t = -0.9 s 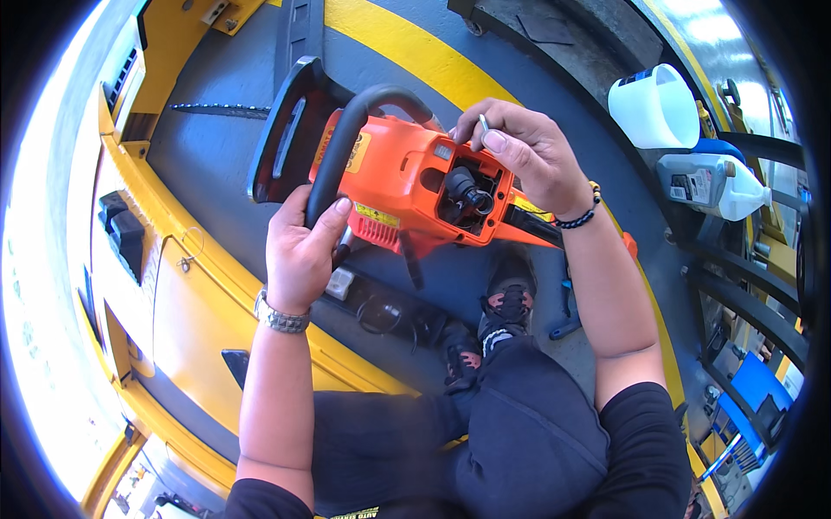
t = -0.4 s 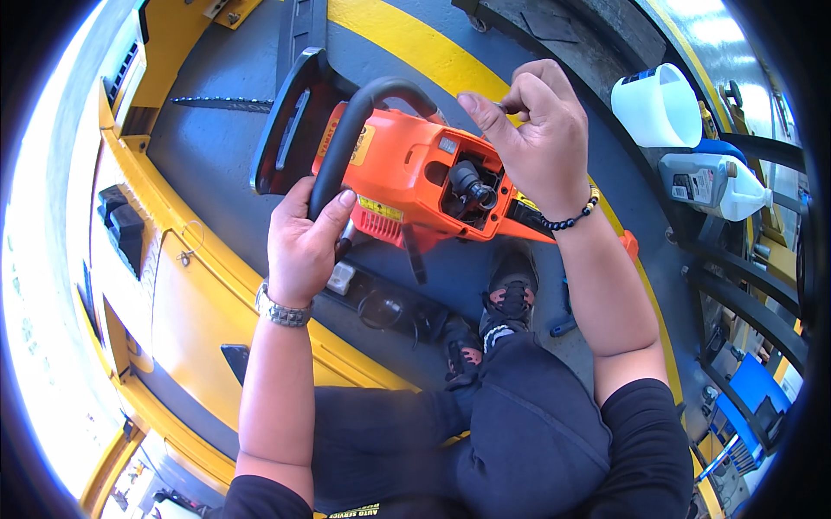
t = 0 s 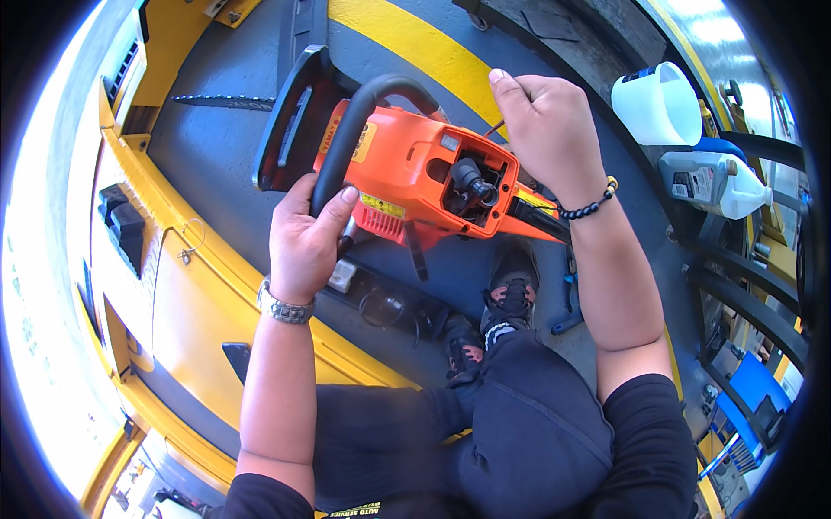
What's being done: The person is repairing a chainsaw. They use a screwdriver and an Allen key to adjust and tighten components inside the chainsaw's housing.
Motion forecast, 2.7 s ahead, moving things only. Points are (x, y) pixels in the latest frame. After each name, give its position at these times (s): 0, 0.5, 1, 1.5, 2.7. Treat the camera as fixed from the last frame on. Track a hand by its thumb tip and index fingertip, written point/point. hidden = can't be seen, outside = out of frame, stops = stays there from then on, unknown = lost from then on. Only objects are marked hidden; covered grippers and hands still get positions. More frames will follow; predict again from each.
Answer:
metal Allen key: (496, 127) (517, 120) (504, 116) (489, 128) (500, 123)
right hand: (489, 76)/(510, 118) (524, 76)/(498, 109) (510, 103)/(502, 105) (488, 110)/(523, 130) (514, 141)/(491, 131)

